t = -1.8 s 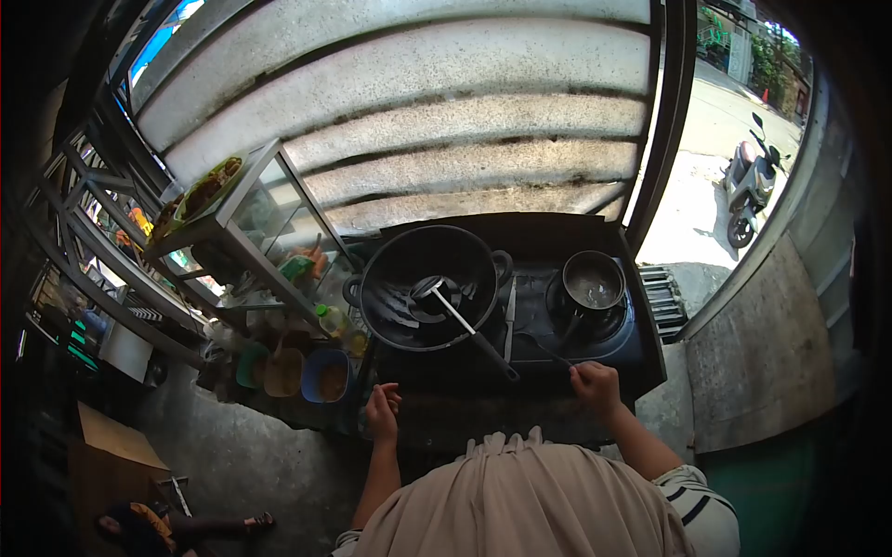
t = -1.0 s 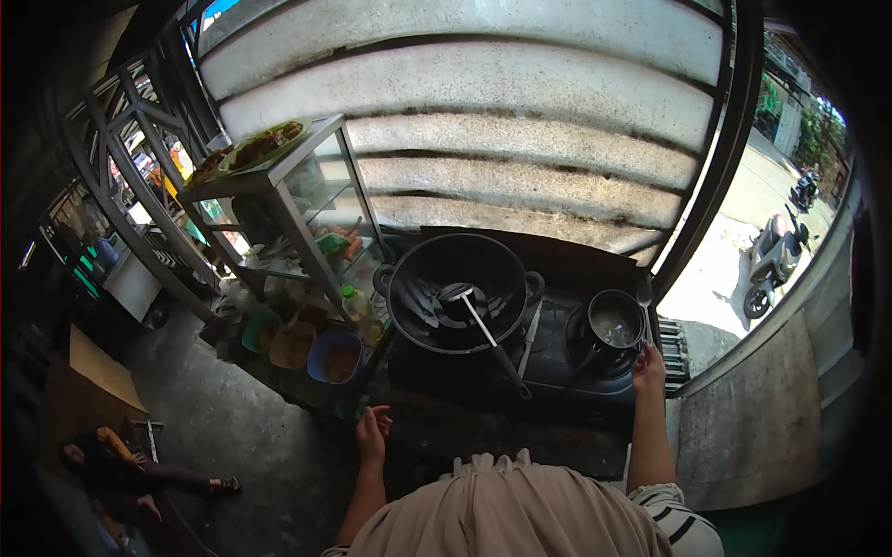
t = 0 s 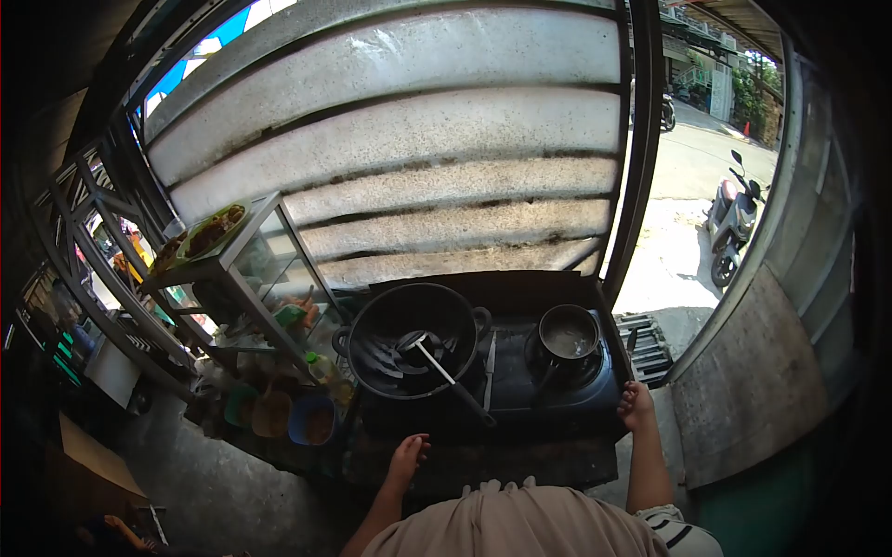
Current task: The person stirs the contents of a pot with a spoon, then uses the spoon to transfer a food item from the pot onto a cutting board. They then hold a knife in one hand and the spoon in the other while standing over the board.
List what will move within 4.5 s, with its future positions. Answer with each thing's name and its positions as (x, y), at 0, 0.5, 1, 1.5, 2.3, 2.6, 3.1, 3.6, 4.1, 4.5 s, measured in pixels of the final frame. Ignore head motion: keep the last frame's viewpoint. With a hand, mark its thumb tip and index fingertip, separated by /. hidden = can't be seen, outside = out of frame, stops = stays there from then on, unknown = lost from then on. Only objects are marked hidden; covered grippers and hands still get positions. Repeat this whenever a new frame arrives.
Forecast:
metal spoon: (627, 362) (668, 387) (663, 375) (633, 375) (659, 381) (670, 384) (654, 363) (651, 365) (655, 370) (651, 375)
metal spatula with black handle: (449, 377) (449, 377) (432, 373) (387, 376) (378, 363) (393, 364) (396, 372) (385, 364) (366, 342) (356, 379)
left hand: (414, 438)/(423, 436) (468, 406)/(479, 405) (457, 401)/(459, 406) (364, 410)/(354, 407) (345, 359)/(327, 357) (373, 386)/(362, 381) (381, 402)/(373, 396) (367, 398)/(359, 389) (348, 388)/(339, 371) (326, 403)/(317, 393)
right hand: (631, 384)/(629, 385) (666, 408)/(665, 410) (659, 402)/(659, 403) (641, 389)/(641, 393) (655, 405)/(652, 406) (665, 409)/(662, 410) (650, 389)/(648, 391) stops

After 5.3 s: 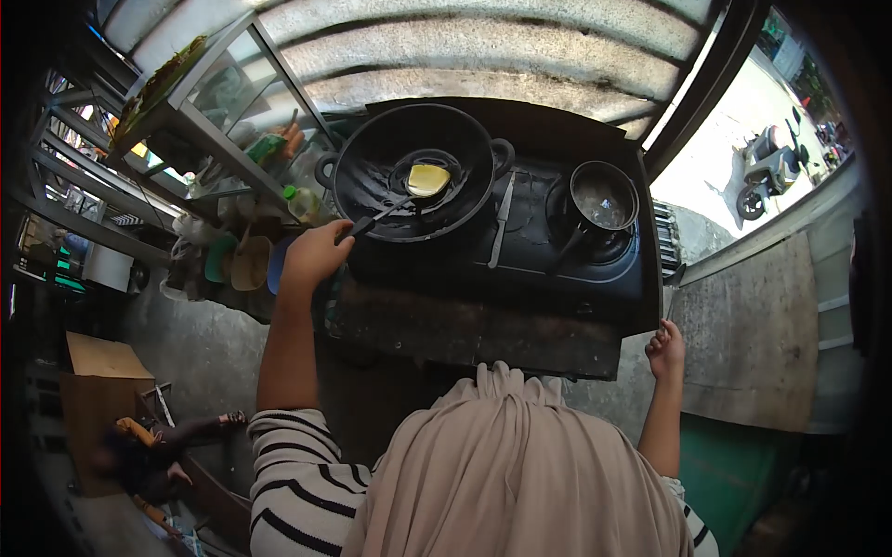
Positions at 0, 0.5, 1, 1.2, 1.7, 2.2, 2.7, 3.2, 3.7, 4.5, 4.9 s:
metal spoon: (675, 292) (657, 277) (640, 317) (637, 344) (640, 309) (642, 215) (633, 201) (634, 199) (657, 194) (675, 217) (673, 228)
metal spatula with black handle: (389, 210) (381, 227) stops
left hand: (351, 244)/(349, 230) (336, 265)/(334, 258) (327, 293)/(325, 275) (320, 317)/(326, 302) (285, 330)/(301, 322) (322, 310)/(345, 303) (372, 315)/(394, 307) (387, 304)/(407, 297) (398, 297)/(417, 292) (400, 301)/(398, 294) (384, 285)/(391, 279)
right hand: (667, 320)/(664, 321) (651, 307)/(649, 307) (632, 347)/(630, 347) (628, 378)/(626, 377) (629, 342)/(619, 354) (659, 236)/(658, 234) (656, 199)/(650, 201) (657, 198)/(653, 201) (682, 210)/(677, 205) (689, 235)/(687, 229) (667, 255)/(667, 249)

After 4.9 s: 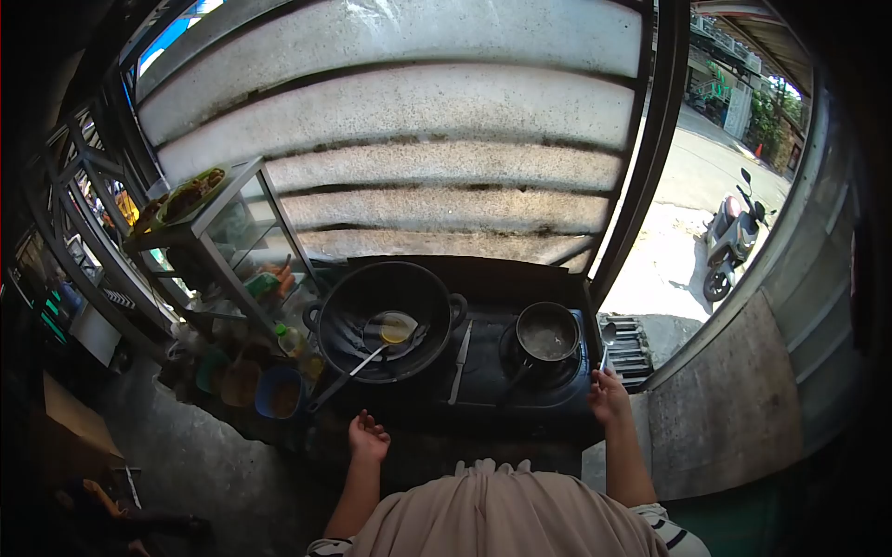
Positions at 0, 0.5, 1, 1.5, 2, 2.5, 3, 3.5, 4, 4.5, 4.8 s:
metal spoon: (606, 347) (558, 359) (542, 406) (534, 401) (525, 397) (521, 406) (506, 400) (523, 422) (519, 416) (508, 405) (510, 407)
metal spatula with black handle: (357, 369) (360, 367) (355, 366) (350, 366) (347, 369) (349, 367) (351, 370) (350, 365) (330, 342) stops
left hand: (358, 416)/(364, 412) (320, 398)/(330, 402) (322, 397)/(341, 417) (317, 403)/(323, 424) (314, 405)/(317, 418) (314, 406)/(319, 382) (313, 404)/(323, 394) (321, 393)/(331, 398) (304, 384)/(312, 390) stops
right hand: (603, 371)/(603, 366) (555, 387)/(556, 382) (530, 430)/(531, 431) unknown

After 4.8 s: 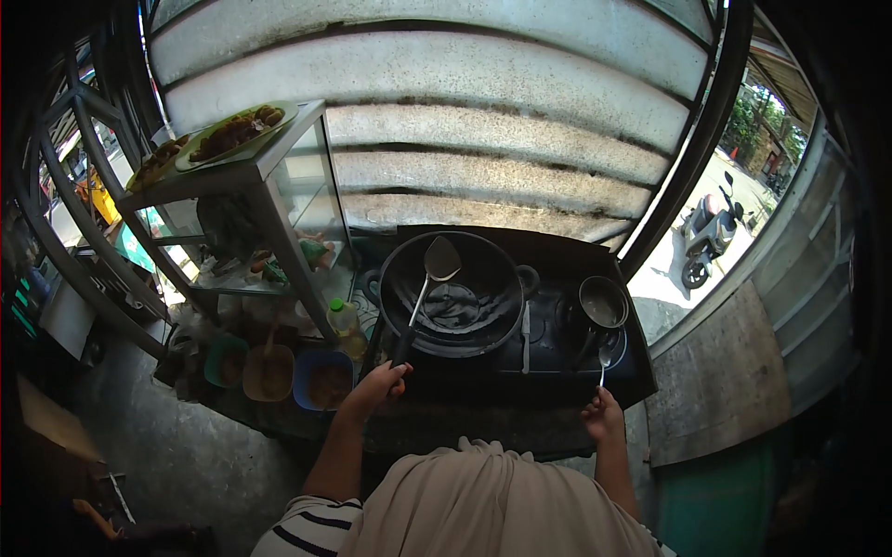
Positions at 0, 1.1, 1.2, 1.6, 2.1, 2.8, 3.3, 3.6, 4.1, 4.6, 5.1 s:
metal spoon: (604, 366) (598, 364) (595, 361) (579, 344) (589, 316) (626, 296) (636, 309) (644, 308) (638, 305) (627, 312) (622, 316)
metal spatula with black handle: (417, 309) (432, 322) stops
left hand: (403, 367)/(409, 372) (409, 370)/(400, 360) (409, 370)/(403, 362) (386, 379)/(388, 376) (385, 396)/(396, 394) (420, 431)/(432, 421) (442, 443)/(447, 442) (432, 451)/(431, 455) (442, 442)/(426, 453) (438, 452)/(447, 455) (436, 454)/(443, 458)
right hand: (603, 388)/(600, 388) (597, 387)/(596, 387) (595, 383)/(593, 383) (580, 368)/(579, 369) (597, 338)/(594, 337) (637, 317)/(635, 318) (660, 304)/(652, 311) (669, 306)/(663, 306) (657, 308)/(649, 305) (648, 312)/(641, 310) (642, 313)/(635, 312)

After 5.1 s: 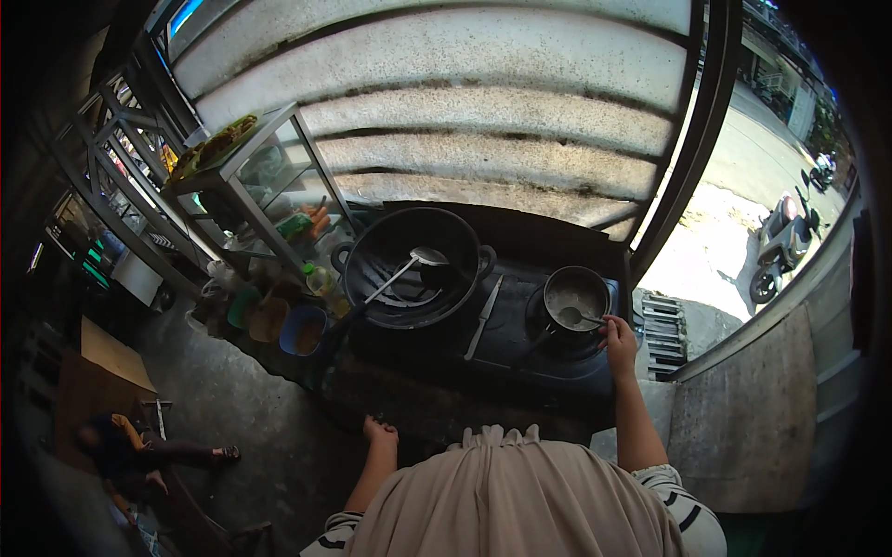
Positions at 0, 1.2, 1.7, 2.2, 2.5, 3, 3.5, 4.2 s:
metal spoon: (584, 319) (612, 303) (615, 301) (618, 301) (617, 298) (616, 282) (657, 306) (644, 312)
left hand: (369, 414)/(374, 419) (371, 436)/(378, 440) (408, 456)/(400, 453) (412, 460)/(402, 456) (412, 463)/(402, 458) (420, 377)/(417, 370) (477, 364)/(471, 348) (461, 385)/(454, 370)
right hand: (611, 321)/(605, 318) (654, 312)/(643, 312) (643, 311)/(636, 309) (639, 310)/(635, 302) (650, 305)/(645, 296) (657, 296)/(648, 292) (698, 322)/(687, 318) (692, 320)/(680, 320)

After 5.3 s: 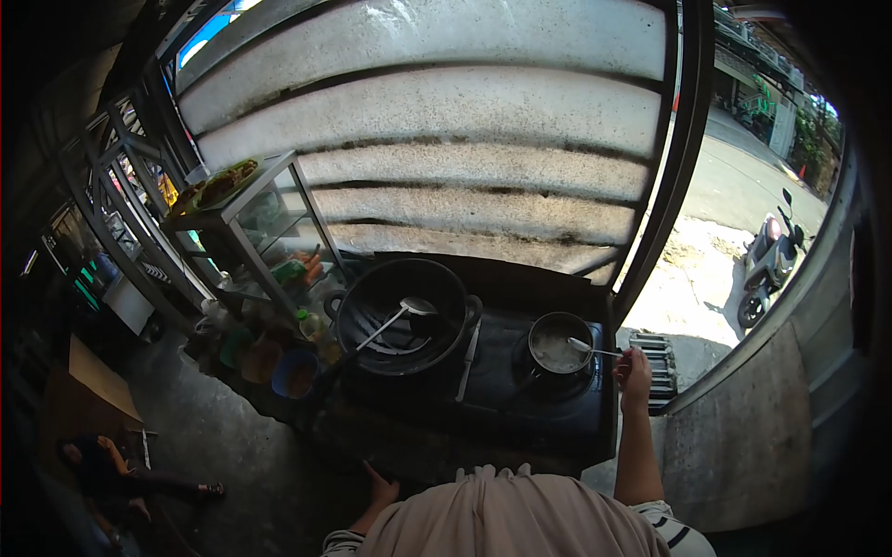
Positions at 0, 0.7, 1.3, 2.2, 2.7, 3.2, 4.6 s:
metal spoon: (594, 350) (586, 350) (581, 355) (602, 332) (589, 353) (590, 358) (584, 365)
left hand: (396, 481)/(362, 464) (398, 483)/(363, 465) (396, 484)/(362, 463) (396, 485)/(363, 465) (395, 485)/(362, 464) (392, 488)/(362, 464) (368, 478)/(362, 471)
right hand: (637, 348)/(628, 354) (606, 361)/(602, 353) (601, 345)/(596, 348) (624, 326)/(624, 336) (622, 338)/(622, 352) (615, 352)/(624, 364) (596, 388)/(604, 399)

